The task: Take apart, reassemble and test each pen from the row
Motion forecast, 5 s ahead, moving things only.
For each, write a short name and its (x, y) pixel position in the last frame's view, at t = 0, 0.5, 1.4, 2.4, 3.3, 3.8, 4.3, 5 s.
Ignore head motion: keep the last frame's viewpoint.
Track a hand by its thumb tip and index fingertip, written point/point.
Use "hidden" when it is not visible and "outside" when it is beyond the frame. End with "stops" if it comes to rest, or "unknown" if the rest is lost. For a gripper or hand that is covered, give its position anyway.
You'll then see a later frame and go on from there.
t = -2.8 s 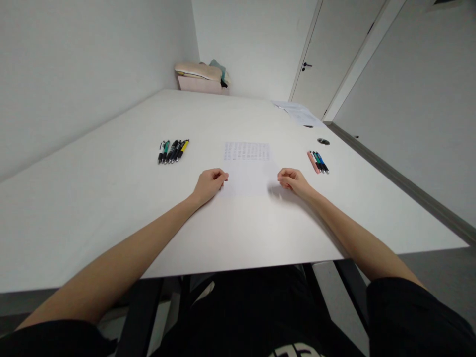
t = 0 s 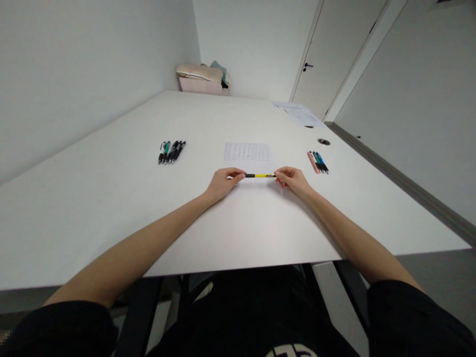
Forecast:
right hand: (275, 173)/(275, 175) (275, 175)/(276, 175) (264, 180)/(264, 172) (262, 179)/(261, 177) stops

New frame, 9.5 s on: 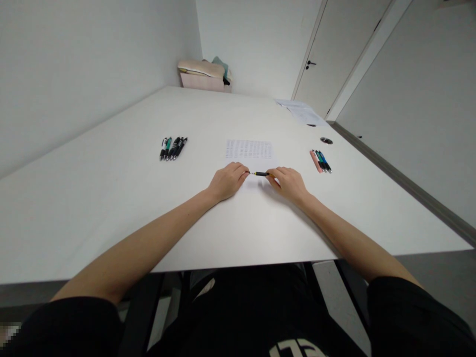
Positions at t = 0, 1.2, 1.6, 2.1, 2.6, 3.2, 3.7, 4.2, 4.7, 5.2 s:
yellow pen barrel: (268, 175) (276, 172) (275, 172) (276, 172) (271, 175) (267, 178) (268, 178) (280, 174) (291, 168) (289, 170)
thin ink refill: hidden hidden hidden hidden hidden hidden (250, 176) (251, 169) (248, 164) (259, 171)
left hand: (247, 174)/(248, 173) (226, 186)/(229, 187) (220, 190)/(225, 193) (219, 193)/(226, 194) (237, 175)/(239, 174) (247, 181)/(248, 179) (245, 177)/(244, 178) (236, 169)/(236, 170) (234, 165)/(233, 166) (243, 172)/(241, 174)
right hand: (268, 177)/(267, 175) (274, 174)/(273, 172) (274, 174)/(273, 172) (274, 174)/(273, 172) (270, 177)/(269, 175) (266, 180)/(265, 177) (267, 180)/(265, 177) (277, 177)/(274, 174) (282, 171)/(283, 171) (277, 170)/(278, 174)

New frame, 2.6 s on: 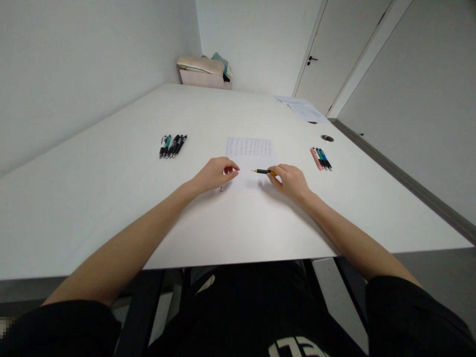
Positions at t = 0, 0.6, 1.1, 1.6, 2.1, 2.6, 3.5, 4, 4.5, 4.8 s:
yellow pen barrel: (271, 173) (267, 175) (268, 175) (280, 172) (291, 165) (289, 168) stops
thin ink refill: hidden hidden (249, 174) (250, 167) (248, 161) (258, 169) stops
left hand: (236, 172)/(238, 172) (246, 178)/(247, 177) (244, 174)/(243, 176) (236, 166)/(235, 167) (233, 162)/(232, 164) (242, 169)/(240, 172) (241, 170)/(240, 173) (240, 173)/(242, 169) (241, 174)/(244, 172) (240, 174)/(242, 173)
right hand: (269, 174)/(269, 173) (265, 177)/(265, 175) (266, 178)/(264, 175) (276, 175)/(274, 172) (282, 169)/(283, 169) (276, 168)/(277, 171) stops

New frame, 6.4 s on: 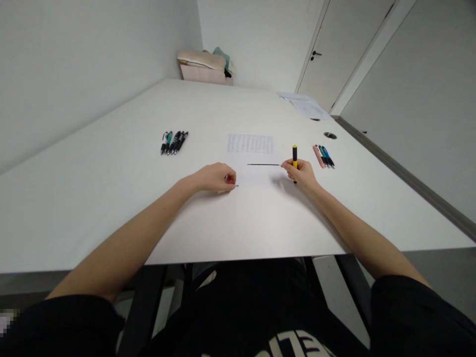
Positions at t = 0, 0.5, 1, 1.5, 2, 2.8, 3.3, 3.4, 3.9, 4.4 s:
yellow pen barrel: (295, 164) (295, 164) (295, 164) (291, 166) (290, 167) (294, 164) (292, 163) (292, 163) (284, 168) (270, 177)
thin ink refill: (264, 165) (264, 164) (264, 165) (261, 167) (260, 168) (257, 185) stops
left hand: (232, 186)/(231, 187) (231, 186)/(230, 187) (234, 182)/(232, 182) (243, 170)/(245, 168) (244, 170)/(245, 170) (244, 185)/(245, 187) (244, 186)/(245, 187) (245, 186)/(245, 187) (248, 175)/(248, 173) (256, 181)/(259, 174)
right hand: (282, 165)/(283, 168) (282, 165)/(283, 168) (282, 164)/(283, 167) (278, 166)/(279, 170) (276, 167)/(278, 171) (284, 164)/(282, 167) (285, 165)/(282, 162) (285, 166)/(282, 162) (283, 172)/(275, 170) (273, 179)/(264, 174)

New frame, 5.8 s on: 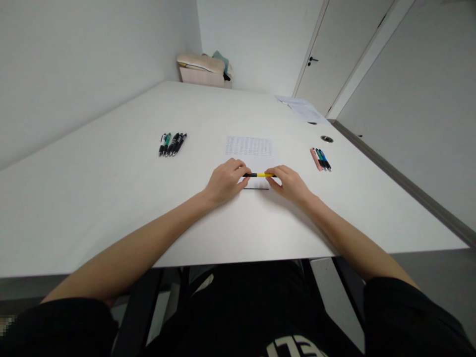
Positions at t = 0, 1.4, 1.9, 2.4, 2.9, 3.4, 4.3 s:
yellow pen barrel: (264, 176) (284, 166) (285, 166) (285, 166) (286, 167) (290, 178) (292, 182)
black rubber pen grip: (250, 175) (274, 185) (284, 189) stops
left hand: (247, 177)/(249, 175) (272, 187)/(272, 187) (282, 189)/(282, 190) (282, 190)/(284, 189) (255, 175)/(256, 174) (219, 167)/(219, 168) (220, 167)/(219, 168)
right hand: (269, 178)/(265, 176) (285, 170)/(284, 168) (286, 170)/(285, 168) (287, 170)/(285, 168) (288, 172)/(286, 170) (292, 179)/(291, 179) (296, 171)/(296, 175)

